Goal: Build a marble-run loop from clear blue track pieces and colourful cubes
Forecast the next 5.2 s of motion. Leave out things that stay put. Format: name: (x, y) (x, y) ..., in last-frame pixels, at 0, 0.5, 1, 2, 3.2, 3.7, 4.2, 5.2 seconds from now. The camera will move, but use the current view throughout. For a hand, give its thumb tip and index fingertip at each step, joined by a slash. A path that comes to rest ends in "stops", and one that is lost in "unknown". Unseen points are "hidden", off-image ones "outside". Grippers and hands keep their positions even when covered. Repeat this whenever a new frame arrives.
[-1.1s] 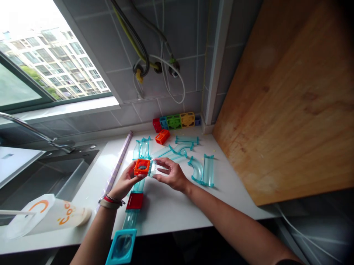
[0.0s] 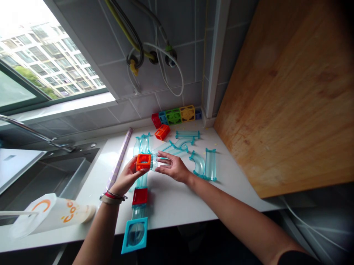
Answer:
assembly of orange, red and blue cubes with curved clear tubes: (141, 197) (137, 198) (136, 195) (136, 194) (148, 194) (151, 192) (154, 191) (138, 195)
small clear blue connector: (156, 162) (167, 166) (168, 166) (169, 166) hidden hidden hidden (160, 163)
small clear blue connector: hidden hidden hidden hidden (129, 185) (131, 186) (103, 154) (192, 193)
left hand: (148, 168)/(147, 157) (158, 174)/(157, 162) (161, 173)/(161, 161) (164, 169)/(160, 163) (157, 169)/(154, 159) unknown
right hand: (155, 173)/(156, 151) (160, 175)/(157, 159) (164, 174)/(158, 158) (165, 170)/(157, 157) (150, 138)/(149, 135) (131, 186)/(125, 181) (102, 165)/(100, 157) (193, 203)/(187, 183)

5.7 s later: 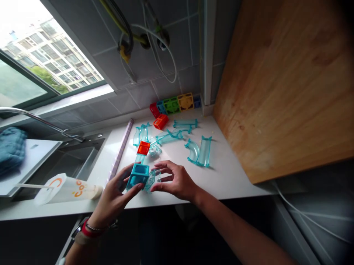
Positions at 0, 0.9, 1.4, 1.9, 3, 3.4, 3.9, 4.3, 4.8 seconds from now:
assembly of orange, red and blue cubes with curved clear tubes: (141, 163) (142, 156) (143, 156) (140, 170) stops
small clear blue connector: (153, 180) (151, 166) (153, 165) (174, 174) hidden hidden hidden hidden hidden
left hand: (143, 185)/(139, 165) (142, 173)/(140, 154) (147, 172)/(143, 153) (168, 186)/(163, 162) (170, 184)/(168, 161) (169, 183)/(170, 159) (169, 183)/(169, 162) stops
right hand: (151, 193)/(154, 167) (153, 165)/(155, 157) (153, 162)/(156, 154) (170, 187)/(163, 164) (174, 184)/(165, 161) (173, 184)/(164, 162) (173, 184)/(167, 168) (177, 176)/(167, 161) (158, 153)/(149, 133)

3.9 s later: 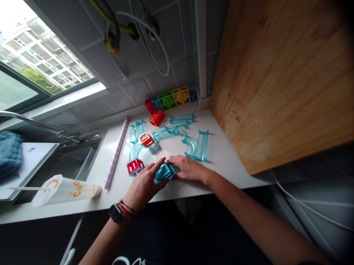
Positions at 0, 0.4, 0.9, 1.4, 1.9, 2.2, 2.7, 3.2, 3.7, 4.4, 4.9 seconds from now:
assembly of orange, red and blue cubes with curved clear tubes: (136, 167) (135, 167) (135, 166) (135, 167) (136, 167) (136, 166) (124, 160) (122, 161) (127, 158) (129, 160) (123, 162)
small clear blue connector: (154, 147) (154, 147) (154, 147) (151, 148) (151, 148) (151, 147) (148, 144) stops
left hand: (167, 179)/(166, 158) (165, 179)/(165, 157) (166, 179)/(165, 158) (165, 181)/(165, 160) (165, 182)/(166, 161) (164, 183)/(166, 161) (142, 183)/(149, 170) (140, 182)/(150, 169) (145, 185)/(140, 163) (148, 178)/(125, 170) (123, 175)/(117, 169)
right hand: (171, 179)/(165, 164) (174, 171)/(163, 157) (155, 149)/(144, 130) (155, 150)/(141, 132) (154, 149)/(143, 135) (153, 148)/(143, 136) (146, 143)/(141, 132) stops

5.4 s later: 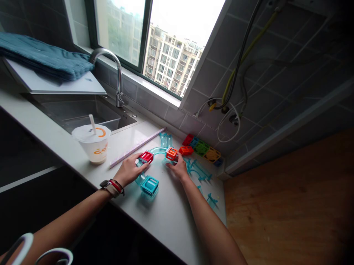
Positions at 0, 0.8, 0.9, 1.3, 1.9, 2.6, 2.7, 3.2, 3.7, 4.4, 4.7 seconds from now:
assembly of orange, red and blue cubes with curved clear tubes: (146, 158) (148, 157) (148, 156) (147, 153) (147, 155) (147, 155) (147, 154) (147, 153) (148, 154) (154, 155) (151, 156)
small clear blue connector: (168, 163) (163, 161) (163, 161) (162, 161) (153, 163) hidden hidden hidden hidden hidden hidden
left hand: (149, 163)/(145, 154) (151, 163)/(147, 154) (151, 163)/(146, 154) (150, 159)/(145, 151) (150, 161)/(145, 152) (150, 162)/(146, 152) (151, 162)/(146, 153) (151, 162)/(146, 154) (154, 162)/(147, 157) (151, 188)/(160, 172) (149, 186)/(157, 172)
right hand: (167, 163)/(174, 152) (165, 167)/(170, 162) (161, 168)/(169, 160) (160, 166)/(165, 156) (146, 165)/(153, 158) (146, 164)/(152, 160) (147, 164)/(152, 160) (147, 164)/(153, 160) (147, 166)/(155, 155) (153, 166)/(157, 156) (168, 181)/(164, 171)

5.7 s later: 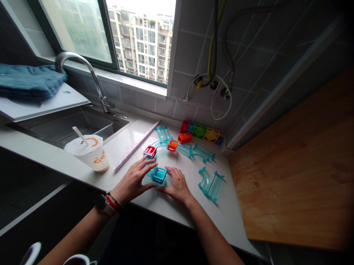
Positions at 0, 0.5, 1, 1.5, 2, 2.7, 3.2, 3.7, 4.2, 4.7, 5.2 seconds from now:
straight clear blue track: (185, 151) (185, 151) (183, 150) (192, 146) (192, 158) (180, 161) (184, 188) (181, 186) (182, 183) (184, 180) (181, 183)
left hand: (156, 184)/(160, 165) (146, 149)/(146, 144) (146, 157)/(150, 150) (142, 156)/(147, 151) (169, 150)/(172, 141) (171, 162)/(172, 151) (168, 190)/(175, 169) (167, 188)/(173, 176) (169, 186)/(175, 180) (170, 185)/(176, 175) (167, 188)/(174, 175)
right hand: (159, 188)/(165, 167) (164, 185)/(169, 164) (184, 151)/(185, 149) (195, 145)/(197, 148) (203, 156)/(203, 156) (183, 167)/(187, 160) (188, 196)/(193, 190) (186, 188)/(190, 185) (197, 174)/(189, 183) (188, 194)/(193, 175) (185, 192)/(188, 182)

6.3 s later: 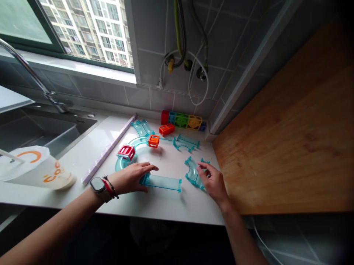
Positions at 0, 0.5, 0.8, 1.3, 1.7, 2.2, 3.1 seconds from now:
straight clear blue track: (204, 171) (202, 173) (203, 170) (181, 168) (165, 180) (157, 180) (164, 181)
left hand: (146, 190)/(158, 171) (146, 189)/(158, 170) (146, 189)/(158, 169) (146, 189)/(159, 162) (147, 190)/(159, 161) (148, 190)/(159, 163) (149, 191)/(154, 177)
right hand: (199, 168)/(197, 164) (199, 172)/(205, 173) (199, 168)/(204, 169) (183, 170)/(180, 160) (164, 189)/(164, 175) (157, 189)/(158, 178) (187, 183)/(188, 171)

